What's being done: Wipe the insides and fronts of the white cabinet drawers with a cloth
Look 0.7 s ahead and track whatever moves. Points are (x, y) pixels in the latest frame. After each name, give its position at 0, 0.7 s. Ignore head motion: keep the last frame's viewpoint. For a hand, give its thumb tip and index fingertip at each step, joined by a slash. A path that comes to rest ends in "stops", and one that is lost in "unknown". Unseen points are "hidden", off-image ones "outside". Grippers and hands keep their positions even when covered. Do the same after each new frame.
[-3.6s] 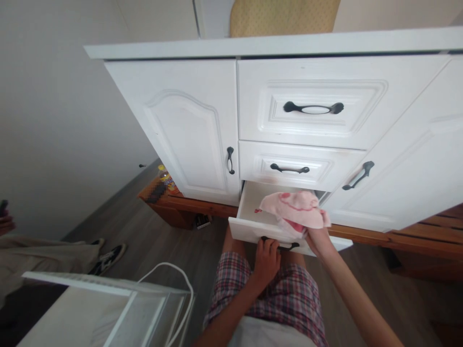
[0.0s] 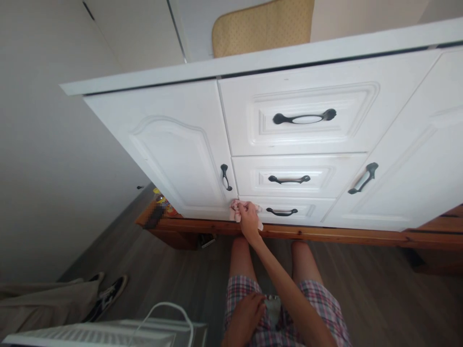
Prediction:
pink cloth: (242, 211) (309, 219)
left hand: (264, 304)/(269, 299) (270, 283)/(276, 281)
right hand: (242, 211)/(238, 205) (311, 221)/(312, 215)

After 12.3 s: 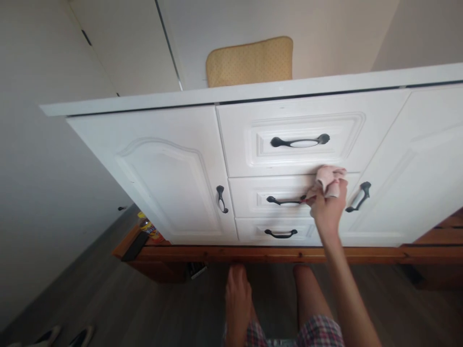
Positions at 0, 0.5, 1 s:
pink cloth: (327, 182) (235, 199) (251, 214)
right hand: (321, 191)/(326, 186) (242, 205)/(236, 196) (261, 216)/(257, 207)

